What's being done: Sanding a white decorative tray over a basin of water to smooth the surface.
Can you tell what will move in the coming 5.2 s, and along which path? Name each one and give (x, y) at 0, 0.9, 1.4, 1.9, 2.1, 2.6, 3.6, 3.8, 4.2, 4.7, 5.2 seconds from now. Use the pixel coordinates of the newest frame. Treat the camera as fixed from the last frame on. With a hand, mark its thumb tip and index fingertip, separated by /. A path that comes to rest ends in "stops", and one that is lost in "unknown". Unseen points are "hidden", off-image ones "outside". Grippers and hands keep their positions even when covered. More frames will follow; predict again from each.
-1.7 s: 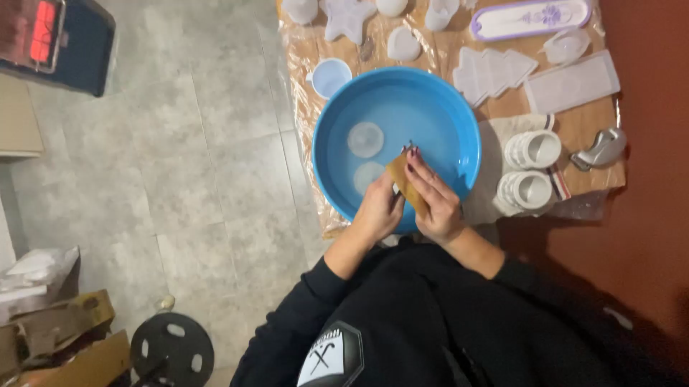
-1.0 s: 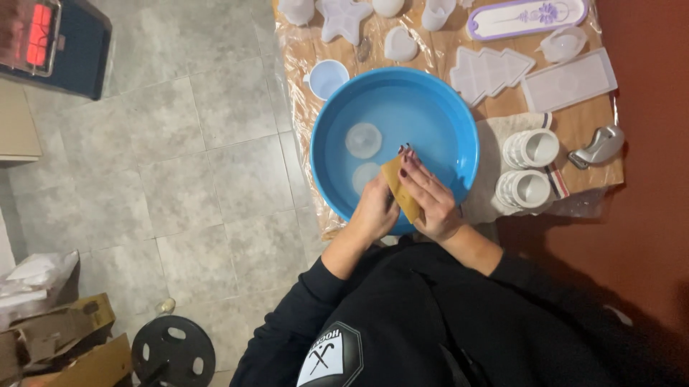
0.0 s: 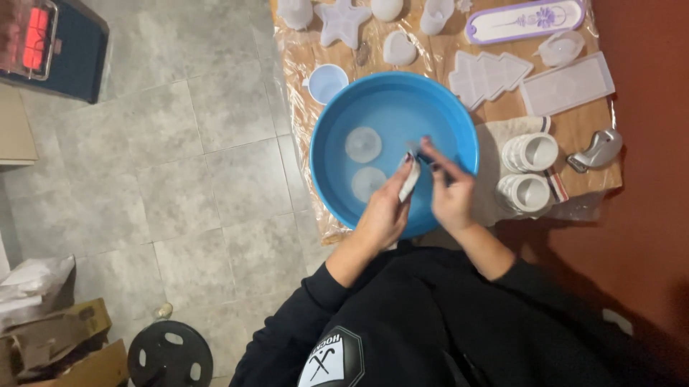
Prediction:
white oblong decorative tray: (409, 182) (410, 187) (385, 152) (409, 161) (409, 152) (406, 148) (413, 149) (421, 153) (416, 162) (396, 179) (388, 176)
black sandpaper sheet with yellow backing: (426, 159) (491, 136) (527, 143) (579, 182) (579, 180) (576, 178) (577, 181) (577, 179) (557, 190) (513, 193) (477, 193)
left hand: (405, 197)/(411, 160) (405, 226)/(426, 193) (384, 164)/(384, 129) (404, 111)/(400, 100) (411, 101)/(394, 92) (394, 80)/(384, 95) (429, 103)/(422, 87) (433, 114)/(443, 93) (433, 139)/(446, 111) (401, 180)/(424, 146) (377, 141)/(403, 148)
right hand: (437, 162)/(429, 144) (515, 140)/(512, 130) (549, 143)/(542, 132) (586, 179)/(583, 167) (583, 179)/(583, 168) (577, 174)/(574, 164) (574, 176)/(572, 166) (576, 176)/(572, 166) (563, 179)/(558, 169) (533, 180)/(528, 169) (503, 179)/(500, 166)

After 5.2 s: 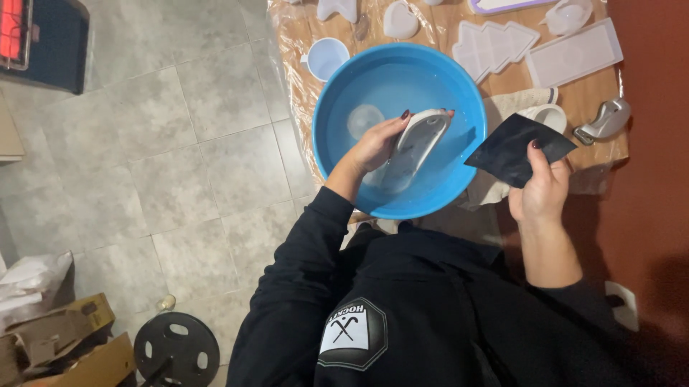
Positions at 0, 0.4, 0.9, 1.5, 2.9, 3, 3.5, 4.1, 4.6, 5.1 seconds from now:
white oblong decorative tray: (415, 149) (433, 143) (423, 148) (418, 153) (404, 138) (403, 136) (401, 134) (399, 151) (412, 124) (420, 135)
black sandpaper sheet with yellow backing: (519, 151) (440, 125) (422, 150) (414, 160) (521, 152) (496, 168) stops
left hand: (405, 113)/(429, 121) (427, 158)/(435, 143) (423, 157)/(428, 147) (423, 160)/(431, 146) (406, 122)/(412, 115) (408, 125)/(412, 114) (407, 127)/(411, 113) (413, 128)/(420, 121) (411, 134)/(415, 105) (409, 129)/(424, 115)
right hand: (535, 144)/(531, 131) (458, 132)/(452, 109) (431, 152)/(421, 130) (442, 155)/(424, 137) (509, 142)/(527, 126) (472, 133)/(475, 119) (447, 64)/(437, 80) (415, 118)/(402, 109) (443, 104)/(436, 93) (459, 109)/(451, 100)

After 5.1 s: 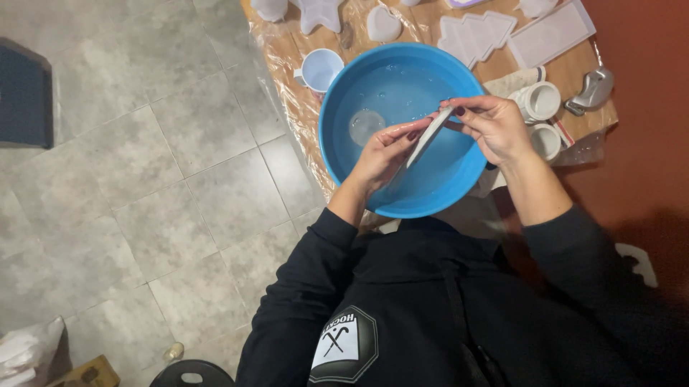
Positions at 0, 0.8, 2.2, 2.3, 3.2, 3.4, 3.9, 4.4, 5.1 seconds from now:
white oblong decorative tray: (426, 141) (428, 143) (439, 132) (433, 129) (420, 122) (423, 118) (420, 112) (407, 127) (407, 126)
black sandpaper sheet with yellow backing: (500, 178) (500, 178) (508, 126) (521, 107) (429, 71) (432, 78) (385, 98) (364, 104) (372, 106)
left hand: (414, 137)/(427, 121) (437, 97)/(439, 106) (423, 97)/(435, 96) (420, 96)/(431, 98) (409, 95)/(415, 86) (410, 103)/(415, 90) (377, 102)/(355, 83) (347, 109)/(353, 94) (355, 113)/(369, 99)
right hand: (461, 111)/(452, 103) (459, 115)/(460, 105) (521, 122)/(521, 111) (539, 106)/(547, 99) (457, 127)/(478, 114) (405, 145)/(446, 93) (405, 135)/(435, 71) (394, 151)/(389, 93) (396, 148)/(389, 96)

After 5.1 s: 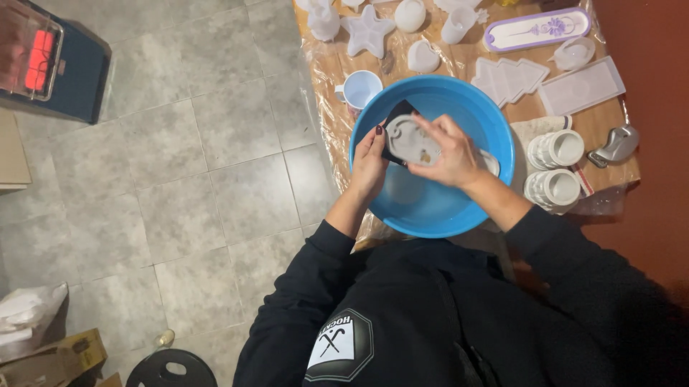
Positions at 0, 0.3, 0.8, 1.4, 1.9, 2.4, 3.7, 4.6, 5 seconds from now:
white oblong decorative tray: (425, 146) (426, 141) (423, 145) (430, 140) (433, 134) (443, 132) (443, 142) (444, 137) (447, 128)
black sandpaper sheet with yellow backing: (396, 124) (396, 124) (399, 122) (398, 129) (402, 135) (413, 133) (411, 125) (415, 122) (416, 133)
left hand: (379, 129)/(393, 118) (382, 131)/(393, 118) (385, 130)/(394, 112) (389, 130)/(396, 110) (389, 129)/(399, 112) (407, 136)/(417, 117) (401, 129)/(415, 111) stops
right hand: (412, 166)/(413, 117) (411, 158)/(420, 104) (408, 165)/(417, 113) (415, 159)/(422, 106) (422, 156)/(429, 102) (427, 160)/(438, 100) (428, 165)/(434, 113) (431, 160)/(438, 107) (432, 151)/(448, 97)

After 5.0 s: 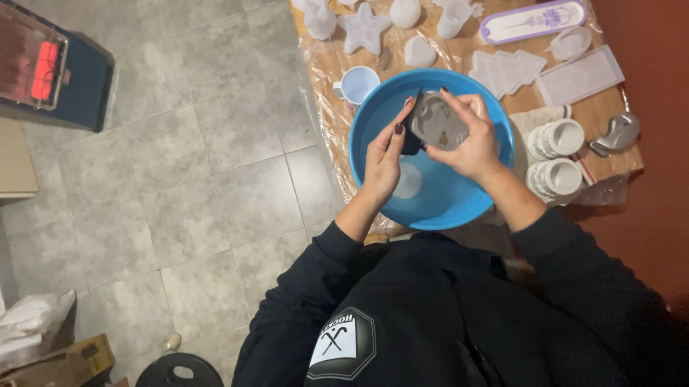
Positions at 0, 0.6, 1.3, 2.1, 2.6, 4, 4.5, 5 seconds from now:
white oblong decorative tray: (442, 124) (437, 139) (442, 136) (456, 120) (474, 129) (447, 134) stops
right hand: (429, 147)/(443, 92) (424, 159)/(430, 111) (427, 158)/(437, 104) (436, 141)/(462, 86) (455, 165)/(492, 97) (430, 157)/(454, 100) stops

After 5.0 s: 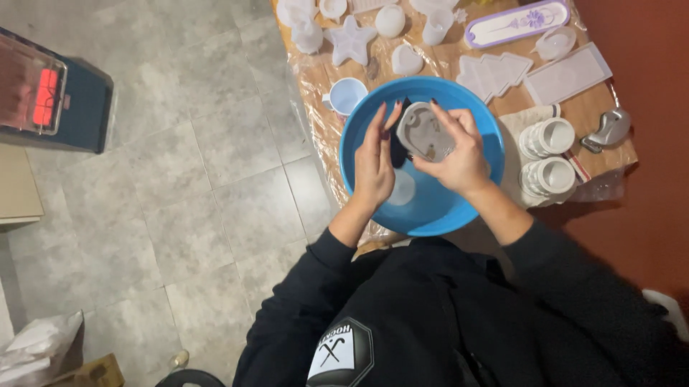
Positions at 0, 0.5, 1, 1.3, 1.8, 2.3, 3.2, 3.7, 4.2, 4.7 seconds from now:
white oblong decorative tray: (430, 134) (442, 133) (442, 150) (432, 147) (408, 157) (401, 152) (402, 155) (406, 158) stops
black sandpaper sheet with yellow backing: (398, 135) (399, 120) (414, 132) (430, 119) (406, 127) (407, 128) (421, 134) (433, 137) (427, 144) (426, 147)
left hand: (385, 130)/(384, 99) (383, 123)/(384, 92) (396, 141)/(417, 121) (435, 143)/(430, 114) (412, 143)/(411, 131) (420, 149)/(376, 127) (420, 155)/(392, 127) (426, 164)/(390, 128) (429, 168)/(397, 122) (427, 170)/(400, 125)
right hand: (417, 159)/(432, 103) (424, 148)/(453, 96) (421, 162)/(458, 123) (414, 164)/(444, 134) (432, 137)/(422, 131) (431, 132)/(423, 129) (454, 126)/(433, 122) (438, 129)/(432, 118) (425, 140)/(417, 127) (429, 145)/(416, 128)

